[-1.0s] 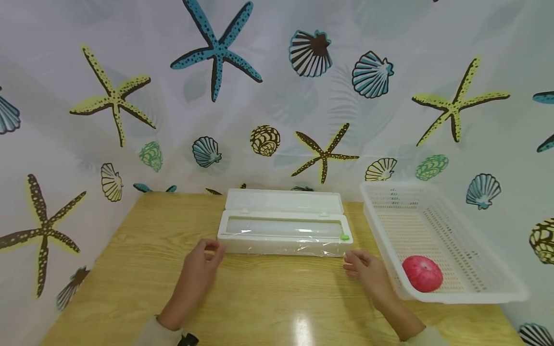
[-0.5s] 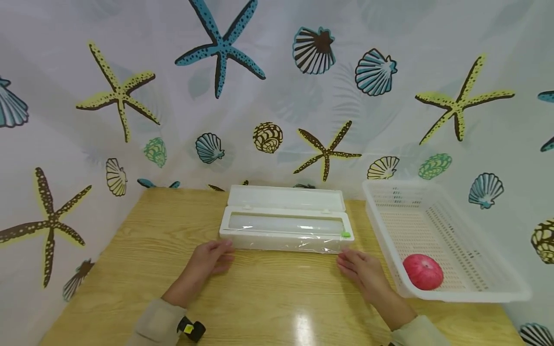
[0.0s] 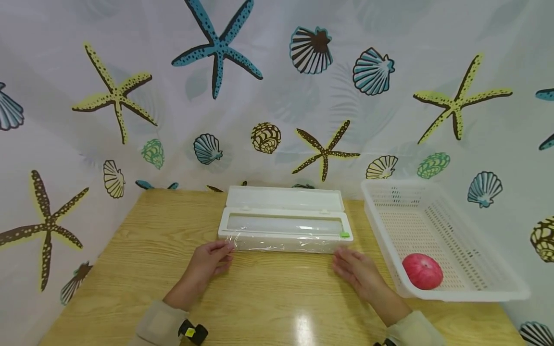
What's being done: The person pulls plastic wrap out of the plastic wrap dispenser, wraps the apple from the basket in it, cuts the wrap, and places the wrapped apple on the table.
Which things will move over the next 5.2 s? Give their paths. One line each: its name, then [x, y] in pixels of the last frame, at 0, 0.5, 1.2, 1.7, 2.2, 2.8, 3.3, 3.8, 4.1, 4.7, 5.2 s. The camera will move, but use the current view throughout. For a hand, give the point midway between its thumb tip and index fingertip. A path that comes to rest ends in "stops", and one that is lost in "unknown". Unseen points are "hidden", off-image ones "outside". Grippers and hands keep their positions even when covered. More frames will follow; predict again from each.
left hand: [236, 242] [235, 242] [231, 239] [230, 236] [230, 236] [229, 236] [227, 236] [226, 239] [225, 240] [223, 245] [221, 249]
right hand: [337, 247] [341, 245] [342, 243] [343, 241] [344, 239] [345, 238] [347, 240] [350, 243] [351, 244] [352, 250] [354, 255]

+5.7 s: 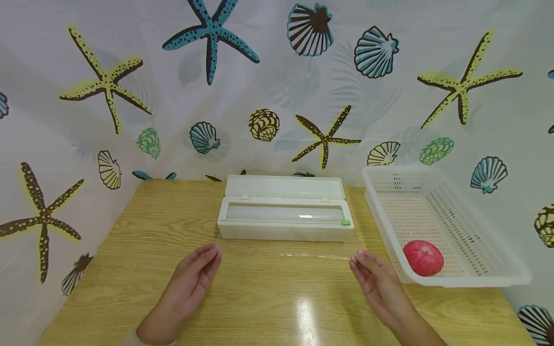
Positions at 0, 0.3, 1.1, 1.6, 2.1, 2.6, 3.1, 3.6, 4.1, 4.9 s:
clear plastic wrap sheet: [285, 239] [284, 241] [285, 244] [286, 246] [286, 249] [285, 252] [286, 254] [286, 256] [286, 259] [286, 262]
left hand: [219, 244] [219, 247] [216, 253] [214, 259] [216, 266] [217, 272] [215, 275] [216, 279] [218, 284] [216, 294]
right hand: [356, 252] [357, 255] [359, 263] [362, 266] [362, 273] [363, 280] [363, 284] [364, 289] [364, 293] [366, 302]

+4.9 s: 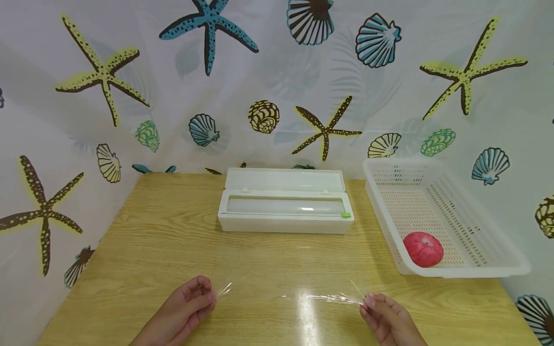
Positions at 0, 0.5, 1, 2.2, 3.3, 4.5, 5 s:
left hand: [217, 286] [218, 292] [218, 297] [228, 302] [231, 305] [228, 312] [227, 316]
right hand: [366, 294] [367, 298] [365, 304] [354, 304] [349, 307] [350, 315] [350, 317]

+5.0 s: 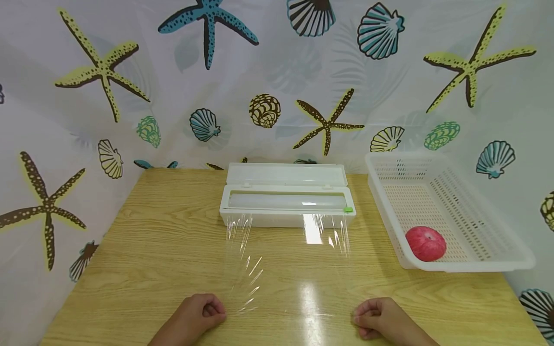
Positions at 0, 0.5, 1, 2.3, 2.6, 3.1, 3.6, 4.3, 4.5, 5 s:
right hand: [351, 312] [352, 316] [352, 320] [352, 320] [352, 322] [355, 323] [380, 275] [419, 237] stops

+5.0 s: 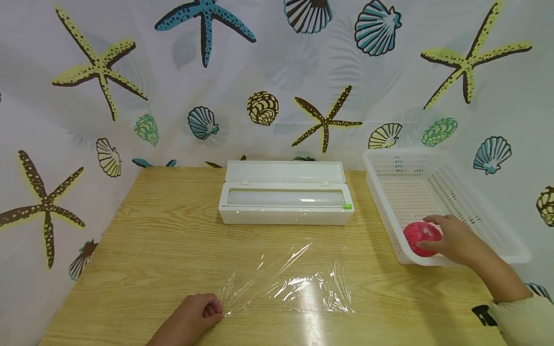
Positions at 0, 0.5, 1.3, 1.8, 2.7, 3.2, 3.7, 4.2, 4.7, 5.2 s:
red apple: [422, 238] [421, 238] [422, 238] [423, 235] [420, 214] [392, 218] [352, 222] [328, 227] [305, 238] [290, 249]
right hand: [415, 232] [410, 234] [410, 234] [411, 228] [409, 211] [382, 216] [343, 221] [320, 227] [298, 238] [283, 249]

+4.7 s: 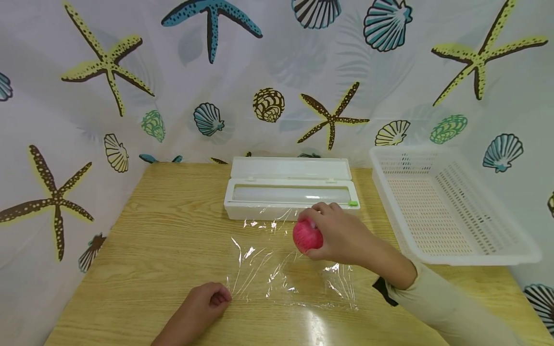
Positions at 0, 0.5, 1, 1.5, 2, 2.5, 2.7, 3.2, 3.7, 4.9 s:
red apple: [310, 235] [295, 246] [289, 253] stops
right hand: [303, 235] [288, 246] [283, 253] [282, 257] [280, 258] [308, 259] [323, 266] [350, 294] [347, 302] [353, 289]

